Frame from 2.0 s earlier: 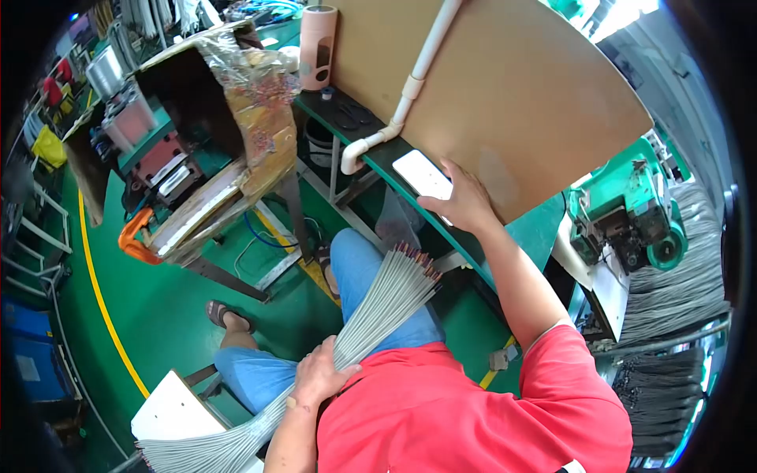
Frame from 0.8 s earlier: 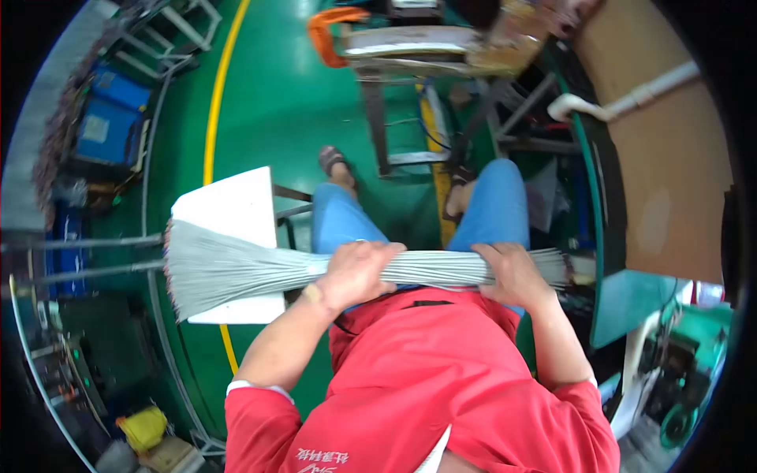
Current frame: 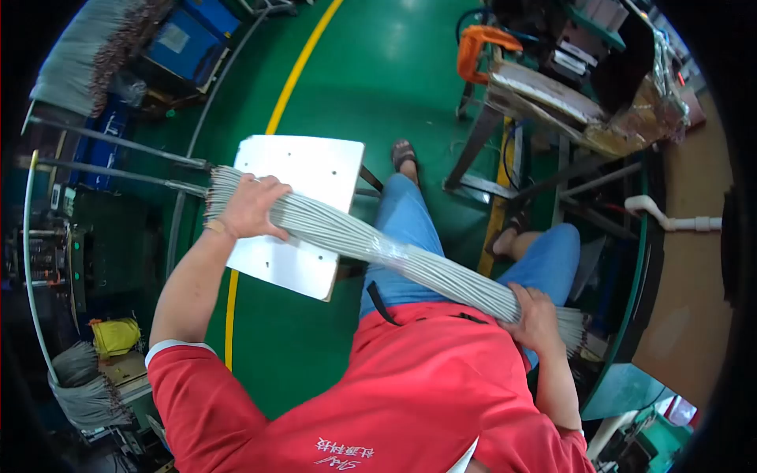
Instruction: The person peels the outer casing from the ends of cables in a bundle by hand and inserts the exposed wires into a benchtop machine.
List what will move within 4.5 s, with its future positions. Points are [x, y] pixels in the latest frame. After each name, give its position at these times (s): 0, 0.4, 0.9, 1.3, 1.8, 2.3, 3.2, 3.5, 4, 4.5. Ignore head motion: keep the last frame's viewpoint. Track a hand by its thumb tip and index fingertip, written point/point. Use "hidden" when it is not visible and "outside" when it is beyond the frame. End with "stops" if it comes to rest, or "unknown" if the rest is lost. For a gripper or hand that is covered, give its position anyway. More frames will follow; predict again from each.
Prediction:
large bundle of grey cables: [384, 252] [404, 252] [435, 272] [440, 278] [459, 292] [479, 310] [449, 243] stops
handful of grey cables: hidden hidden hidden hidden hidden [539, 219] [562, 142] [463, 85] [491, 82] [501, 115]
single grey cable: hidden hidden hidden hidden hidden hidden [619, 136] [626, 165] [585, 176] [561, 184]
left hand: [281, 247]/[293, 194] [378, 271]/[402, 220] [403, 280]/[417, 245] [473, 306]/[486, 282] [480, 314]/[493, 299] [526, 292]/[526, 276] [571, 208]/[564, 201] [502, 139]/[500, 133] [531, 126]/[529, 123] [552, 178]/[559, 157]
right hand: [503, 324]/[514, 287] [500, 313]/[509, 274] [502, 312]/[514, 283] [514, 318]/[524, 299] [534, 334]/[538, 326] [512, 332]/[533, 308] [614, 153]/[603, 140] [636, 153]/[617, 148] [590, 176]/[582, 187] [560, 190]/[562, 207]

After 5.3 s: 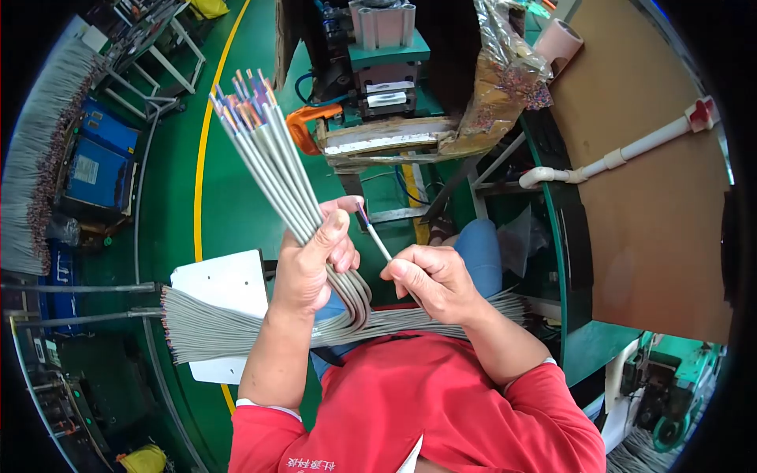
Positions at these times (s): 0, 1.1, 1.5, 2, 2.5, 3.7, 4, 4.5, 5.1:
handful of grey cables: [298, 207] [294, 218] [288, 220] [232, 233] [229, 252] [324, 218] [295, 217] [301, 220] [294, 208]
single grey cable: [388, 258] [362, 263] [350, 259] [414, 147] [401, 121] [483, 183] hidden hidden hidden
single grey cable: hidden hidden hidden hidden hidden [384, 183] [393, 213] [379, 236] [368, 249]
left hand: [343, 215]/[352, 207] [341, 232]/[336, 232] [331, 234]/[329, 229] [271, 234]/[270, 231] [274, 265]/[272, 255] [381, 253]/[372, 237] [353, 236]/[351, 228] [355, 233]/[358, 212] [348, 218]/[354, 212]
right hand: [395, 265]/[390, 278] [370, 273]/[378, 275] [358, 268]/[368, 271] [414, 150]/[413, 172] [399, 117]/[397, 137] [418, 188]/[417, 181] [394, 228]/[400, 227] [379, 247]/[390, 252] [375, 257]/[383, 266]

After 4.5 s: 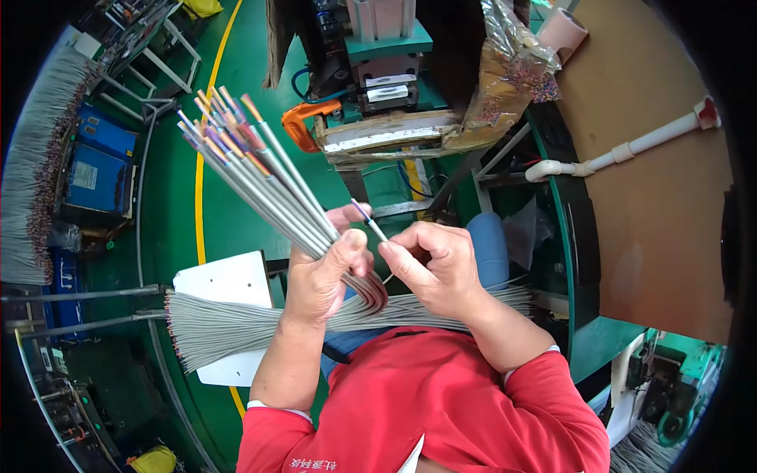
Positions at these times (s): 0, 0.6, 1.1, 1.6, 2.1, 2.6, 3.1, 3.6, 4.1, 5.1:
handful of grey cables: [302, 225] [294, 212] [296, 218] [291, 223] [263, 211] [246, 237] [246, 238] [282, 231] [300, 235] [288, 236]
single grey cable: [383, 239] [372, 253] [372, 252] [366, 256] [366, 262] [407, 118] [402, 115] [410, 183] hidden hidden
single grey cable: hidden hidden hidden hidden hidden hidden hidden [276, 188] [392, 215] [378, 264]
left hand: [359, 237]/[361, 215] [350, 222]/[357, 214] [359, 237]/[356, 232] [351, 238]/[347, 236] [318, 222]/[313, 231] [296, 243]/[291, 252] [296, 244]/[295, 253] [332, 248]/[329, 227] [370, 255]/[366, 234] [352, 246]/[349, 235]
right hand: [384, 251]/[396, 255] [380, 261]/[388, 270] [378, 260]/[384, 270] [369, 266]/[383, 271] [367, 270]/[383, 276] [405, 117]/[409, 137] [398, 106]/[399, 124] [412, 191]/[418, 189] [387, 234]/[393, 229] [377, 274]/[399, 281]

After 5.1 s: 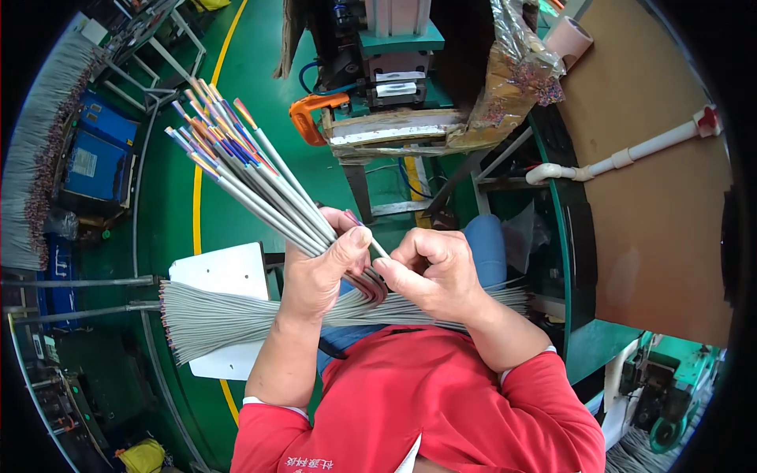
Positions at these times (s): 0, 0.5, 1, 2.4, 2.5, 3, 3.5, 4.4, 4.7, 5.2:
handful of grey cables: [293, 222] [279, 233] [276, 234] [283, 229] [284, 225] [284, 223] [238, 225] [278, 209] [335, 204] [282, 215]
single grey cable: [383, 254] [381, 251] [379, 258] [374, 262] [369, 265] [361, 266] [414, 118] [422, 171] hidden hidden
single grey cable: hidden hidden hidden hidden hidden hidden hidden hidden [383, 174] [383, 228]
left hand: [358, 234]/[355, 224] [335, 243]/[340, 228] [330, 242]/[333, 216] [355, 247]/[349, 240] [352, 248]/[345, 239] [340, 240]/[337, 238] [290, 225]/[286, 239] [330, 223]/[331, 205] [393, 241]/[389, 221] [343, 232]/[352, 190]
right hand: [382, 264]/[403, 272] [381, 263]/[394, 269] [376, 269]/[393, 272] [373, 273]/[393, 275] [371, 276]/[391, 278] [360, 283]/[383, 286] [410, 117]/[416, 140] [418, 171]/[426, 174] [381, 189]/[390, 186] [381, 236]/[403, 243]

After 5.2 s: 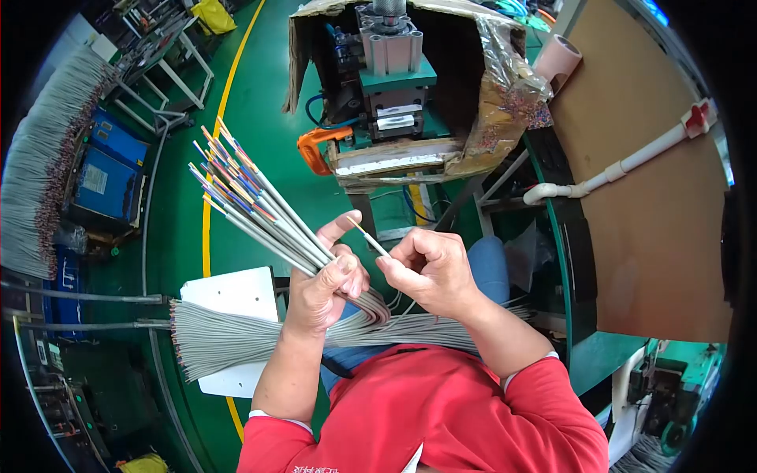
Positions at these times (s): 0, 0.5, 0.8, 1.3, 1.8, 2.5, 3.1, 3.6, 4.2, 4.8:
handful of grey cables: [293, 242] [298, 263] [307, 232] [310, 237] [308, 238] [274, 230] [268, 230] [341, 227] [292, 239] [289, 237]
single grey cable: [384, 253] [391, 249] [378, 275] [383, 270] [378, 276] [413, 147] [411, 147] hidden hidden hidden
single grey cable: hidden hidden hidden hidden hidden hidden hidden [373, 224] [382, 241] [379, 244]
left hand: [348, 258]/[356, 219] [367, 285]/[376, 263] [357, 244]/[364, 235] [367, 252]/[366, 246] [362, 254]/[356, 256] [319, 233]/[320, 243] [316, 235]/[319, 238] [384, 254]/[383, 240] [348, 254]/[354, 223] [347, 257]/[356, 219]
right hand: [383, 261]/[403, 267] [396, 258]/[398, 271] [388, 282]/[385, 291] [391, 277]/[388, 289] [385, 286]/[387, 289] [413, 146]/[407, 164] [413, 142]/[405, 162] [408, 201]/[410, 200] [384, 246]/[387, 243] [382, 254]/[390, 257]

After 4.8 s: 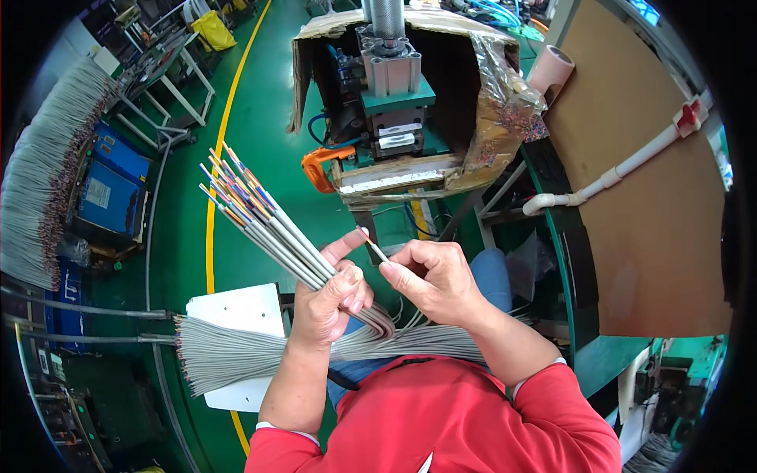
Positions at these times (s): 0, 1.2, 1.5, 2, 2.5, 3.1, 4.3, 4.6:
handful of grey cables: [298, 254] [291, 241] [300, 246] [302, 247] [303, 253] [260, 249] [297, 256] [313, 246]
single grey cable: [384, 259] [368, 278] [368, 283] [374, 276] [371, 278] [418, 170] [367, 275] [410, 235]
left hand: [354, 273]/[362, 236] [344, 253]/[350, 249] [358, 264]/[355, 261] [363, 265]/[358, 267] [361, 267]/[357, 265] [299, 245]/[302, 254] [346, 281]/[366, 247] [356, 271]/[364, 246]
right hand: [387, 269]/[395, 271] [378, 285]/[381, 298] [377, 290]/[382, 302] [379, 284]/[381, 297] [375, 288]/[380, 291] [419, 170]/[414, 190] [376, 279]/[372, 293] [413, 240]/[417, 235]

